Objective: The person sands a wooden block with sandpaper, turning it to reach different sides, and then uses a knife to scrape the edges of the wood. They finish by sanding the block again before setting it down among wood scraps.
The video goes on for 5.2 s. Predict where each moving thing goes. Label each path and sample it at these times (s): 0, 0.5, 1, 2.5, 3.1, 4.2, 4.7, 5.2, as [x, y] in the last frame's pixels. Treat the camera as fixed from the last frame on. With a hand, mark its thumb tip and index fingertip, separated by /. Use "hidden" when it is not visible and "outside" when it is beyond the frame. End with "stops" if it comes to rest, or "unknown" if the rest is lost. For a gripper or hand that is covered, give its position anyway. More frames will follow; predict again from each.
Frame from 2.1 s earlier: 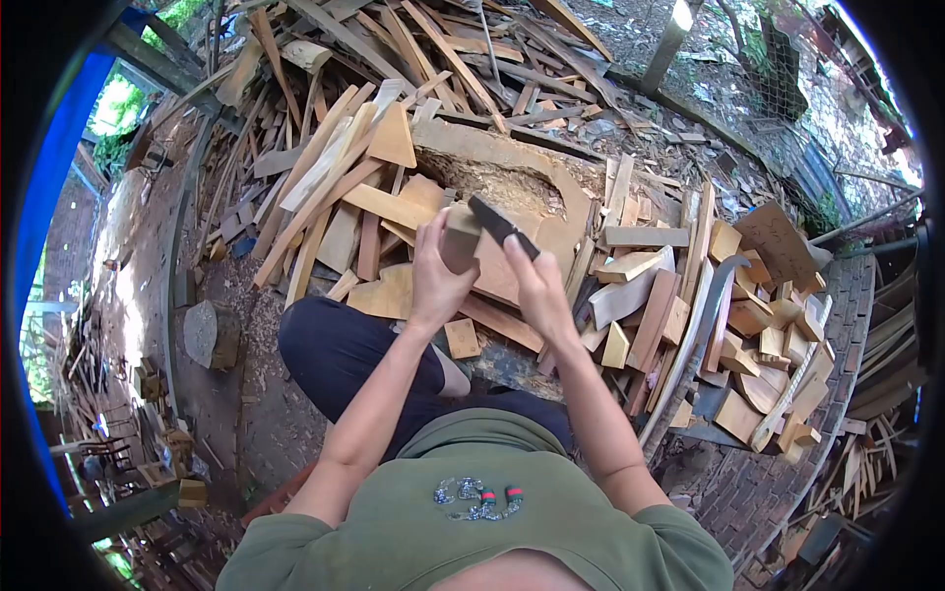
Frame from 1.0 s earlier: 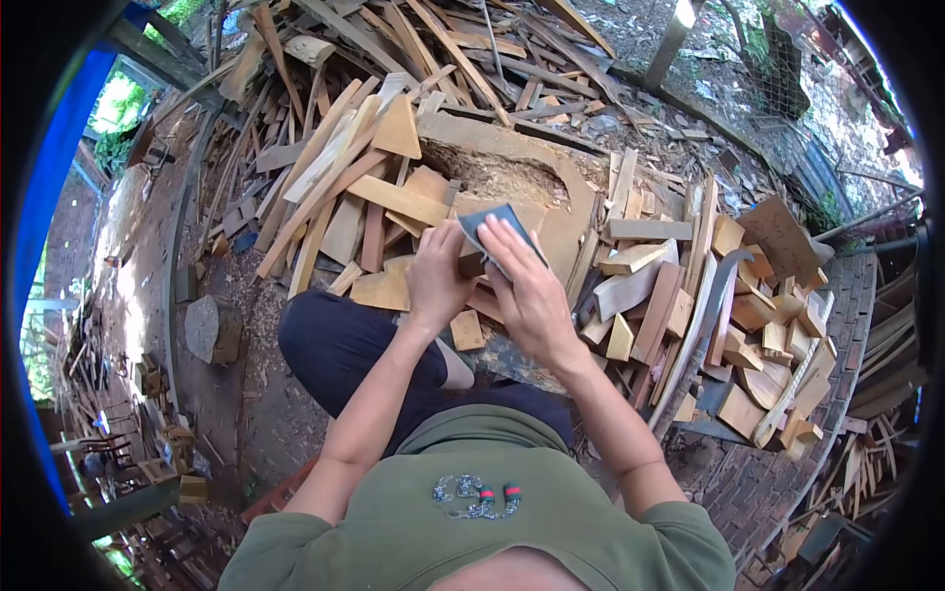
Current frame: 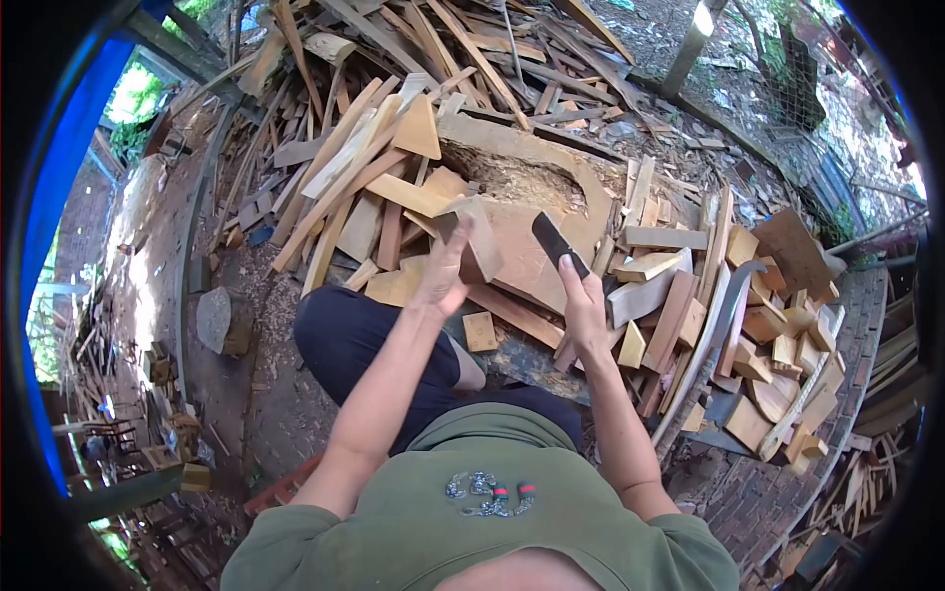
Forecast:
rectangular wooden block: [471, 241] [497, 240] [511, 262] [497, 258] [506, 262] [510, 265] [509, 283] [553, 302]
dark sandpaper piece: [560, 245] [546, 225] [543, 194] [507, 241] [515, 236] [522, 228] [594, 289] [594, 289]
left hand: [476, 222]/[473, 207] [451, 220]/[485, 229] [536, 299]/[522, 247] [513, 274]/[498, 243] [519, 276]/[506, 246] [526, 294]/[521, 249] [487, 250]/[525, 275] [532, 287]/[542, 290]
right hand: [563, 256]/[546, 262] [552, 243]/[530, 248] [551, 223]/[535, 238] [516, 281]/[518, 246] [526, 272]/[526, 239] [530, 265]/[527, 232] [561, 276]/[574, 254] [576, 297]/[575, 278]

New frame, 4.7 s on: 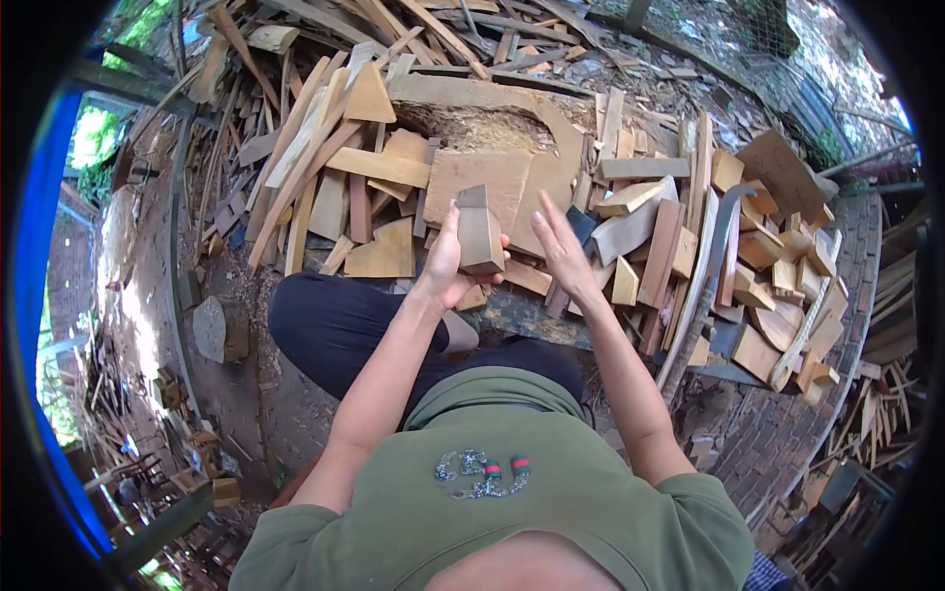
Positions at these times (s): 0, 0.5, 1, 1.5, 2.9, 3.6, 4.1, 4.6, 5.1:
rectangular wooden block: [478, 233] [529, 246] [499, 252] [444, 290] [512, 213] [551, 267] [539, 309] [480, 251] [499, 209]
dark sandpaper piece: [580, 225] [580, 225] [580, 225] [580, 225] [548, 228] [581, 283] [578, 288] [495, 238] [551, 249]
left hand: [449, 203]/[494, 222] [502, 234]/[515, 236] [464, 237]/[468, 221] [430, 284]/[407, 261] [516, 176]/[525, 190] [563, 240]/[558, 234] [561, 250]/[590, 273] [503, 199]/[537, 228] [465, 156]/[503, 174]
right hand: [534, 218]/[546, 194] [551, 238]/[549, 218] [522, 272]/[523, 226] [472, 295]/[454, 300] [521, 255]/[548, 236] [569, 292]/[591, 274] [564, 299]/[590, 258] [476, 245]/[493, 197] [557, 246]/[526, 235]

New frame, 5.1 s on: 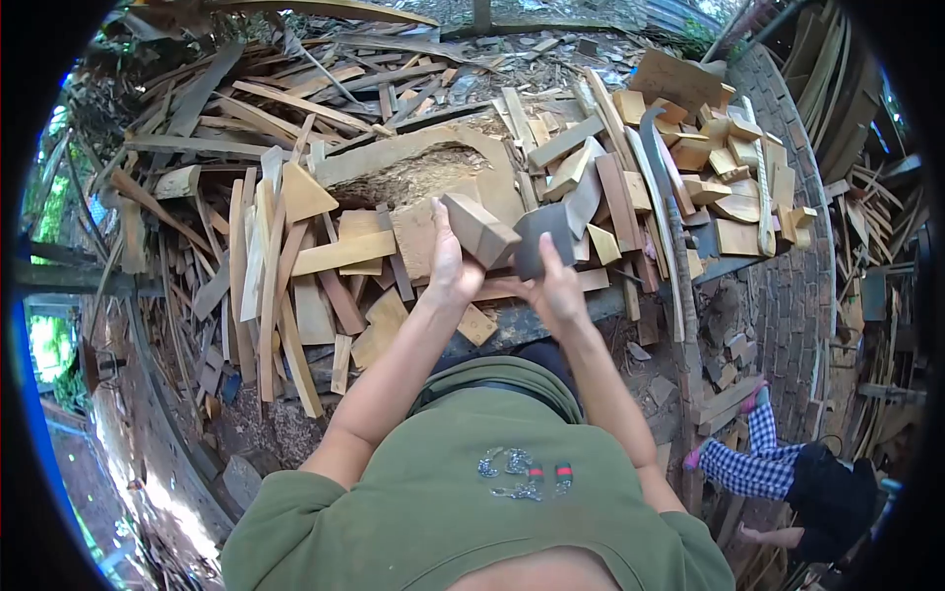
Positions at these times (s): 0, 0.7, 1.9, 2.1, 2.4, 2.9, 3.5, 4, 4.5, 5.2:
rectangular wooden block: [481, 230] [486, 266] [518, 268] [505, 251] [492, 251] [507, 273] [536, 245] [491, 242] [496, 263] [476, 282]
dark sandpaper piece: [542, 241] [565, 217] [565, 210] [575, 227] [514, 257] [533, 245] [569, 248] [561, 274] [540, 297] [501, 255]
left hand: [432, 198]/[467, 200] [460, 233]/[506, 259] [511, 240]/[535, 239] [534, 282]/[511, 237] [526, 273]/[503, 236] [533, 304]/[518, 249] [567, 293]/[539, 201] [472, 214]/[480, 211] [475, 229]/[499, 238] [463, 242]/[493, 243]
right hand: [548, 234]/[514, 241] [555, 230]/[565, 197] [569, 209]/[549, 204] [587, 227]/[561, 220] [513, 274]/[515, 233] [526, 254]/[529, 219] [571, 246]/[540, 240] [575, 271]/[552, 259] [531, 305]/[536, 262] [491, 270]/[491, 237]

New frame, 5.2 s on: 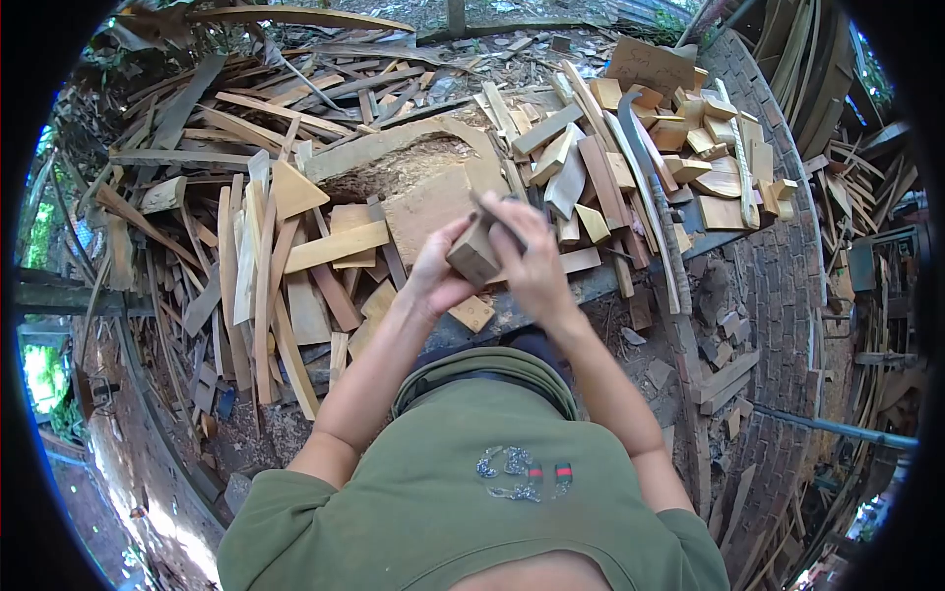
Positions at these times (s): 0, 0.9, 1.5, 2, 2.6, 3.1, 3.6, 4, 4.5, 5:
rectangular wooden block: [475, 253] [478, 250] [487, 237] [473, 228] [494, 250] [495, 250] [484, 241] [480, 240] [496, 239] [471, 199]
dark sandpaper piece: [499, 222] [515, 238] [546, 220] [482, 238] [517, 222] [521, 224] [506, 223] [499, 205] [531, 195] [472, 229]
left hand: [460, 215]/[490, 213] [438, 208]/[502, 222] [497, 260]/[474, 215] [492, 255]/[477, 227] [508, 277]/[489, 243] [504, 280]/[482, 240] [491, 270]/[479, 222] [495, 266]/[484, 218] [472, 195]/[506, 207] [444, 188]/[497, 204]
right hand: [493, 231]/[490, 201] [508, 236]/[512, 222] [537, 228]/[541, 200] [479, 271]/[473, 232] [509, 249]/[505, 218] [512, 247]/[502, 218] [504, 245]/[492, 213] [498, 240]/[482, 209] [523, 211]/[522, 173] [478, 267]/[459, 222]

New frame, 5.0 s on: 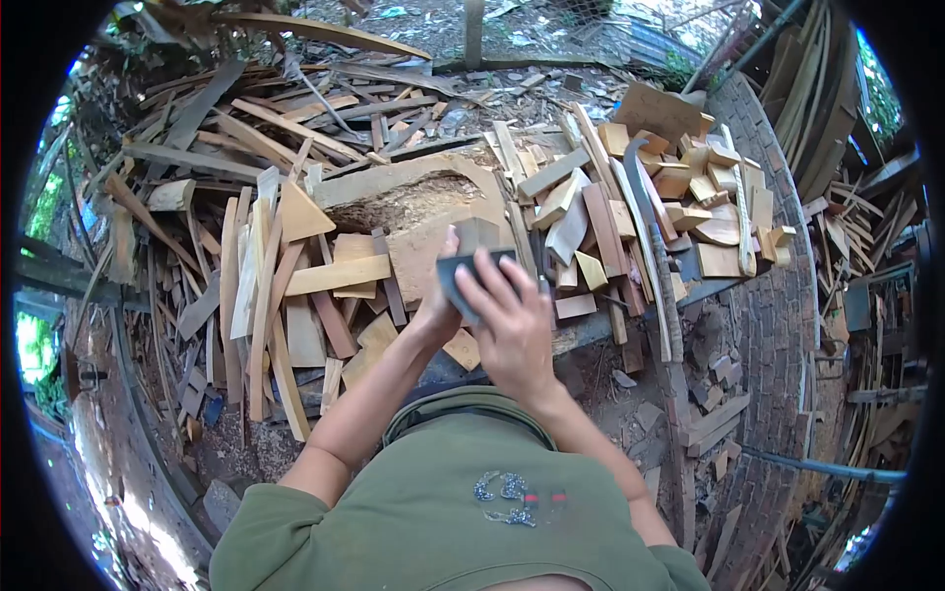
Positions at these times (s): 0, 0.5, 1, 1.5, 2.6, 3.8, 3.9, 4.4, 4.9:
rectangular wooden block: [475, 247] [489, 288] [475, 306] [467, 272] [473, 274] [489, 289] [479, 283] [463, 286] [452, 278]
dark sandpaper piece: [474, 281] [562, 245] [496, 283] [470, 307] [484, 281] [547, 228] [549, 246] [490, 274] [468, 288]
left hand: [450, 235]/[500, 253] [461, 250]/[510, 255] [471, 258]/[489, 255] [445, 254]/[478, 263] [456, 241]/[483, 254] [465, 248]/[504, 267] [454, 242]/[495, 259] [435, 257]/[471, 255] [435, 252]/[472, 259]
right hand: [477, 317]/[463, 274] [591, 242]/[560, 228] [488, 303]/[490, 261] [471, 323]/[462, 292] [478, 307]/[467, 274] [539, 238]/[531, 234] [540, 251]/[532, 240] [482, 283]/[477, 254] [462, 299]/[455, 270]

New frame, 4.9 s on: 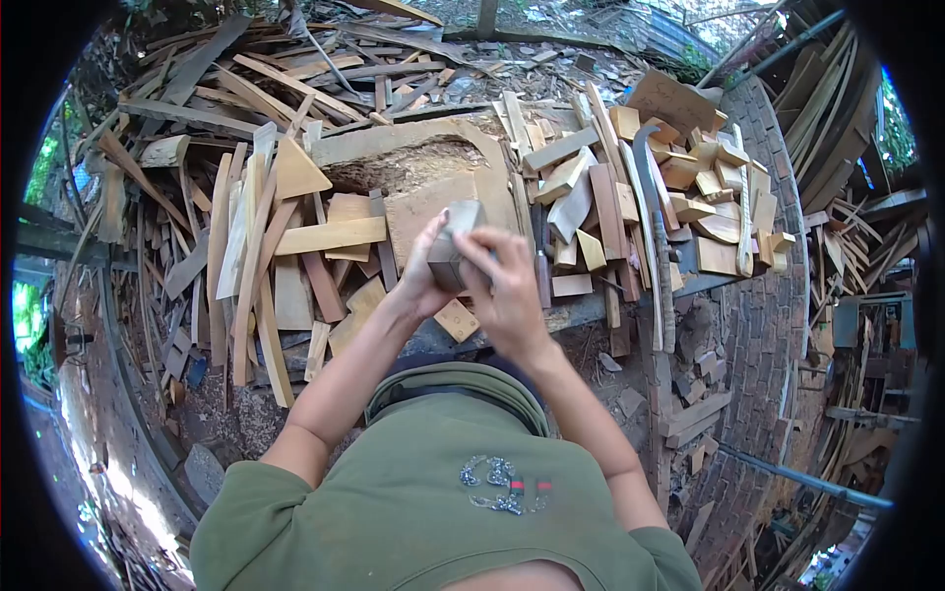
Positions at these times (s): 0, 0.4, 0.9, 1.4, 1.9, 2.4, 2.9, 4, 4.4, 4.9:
rectangular wooden block: [453, 245] [466, 250] [471, 248] [469, 242] [465, 263] [457, 254] [449, 266] [459, 269] [454, 262] [458, 215]
dark sandpaper piece: [472, 257] [495, 213] [539, 204] [461, 259] [502, 208] [507, 230] [473, 261] [496, 245] [485, 241] [528, 236]
left hand: [438, 217]/[476, 227] [450, 216]/[489, 226] [457, 210]/[506, 230] [455, 214]/[487, 224] [453, 229]/[484, 243] [437, 216]/[480, 227] [442, 221]/[476, 233] [445, 218]/[487, 246] [444, 206]/[488, 241] [414, 180]/[440, 190]
right hand: [466, 268]/[461, 237] [488, 229]/[488, 199] [535, 205]/[531, 201] [458, 277]/[457, 238] [495, 213]/[498, 200] [503, 236]/[503, 219] [468, 280]/[469, 242] [482, 248]/[484, 218] [476, 246]/[478, 220] [525, 239]/[507, 236]

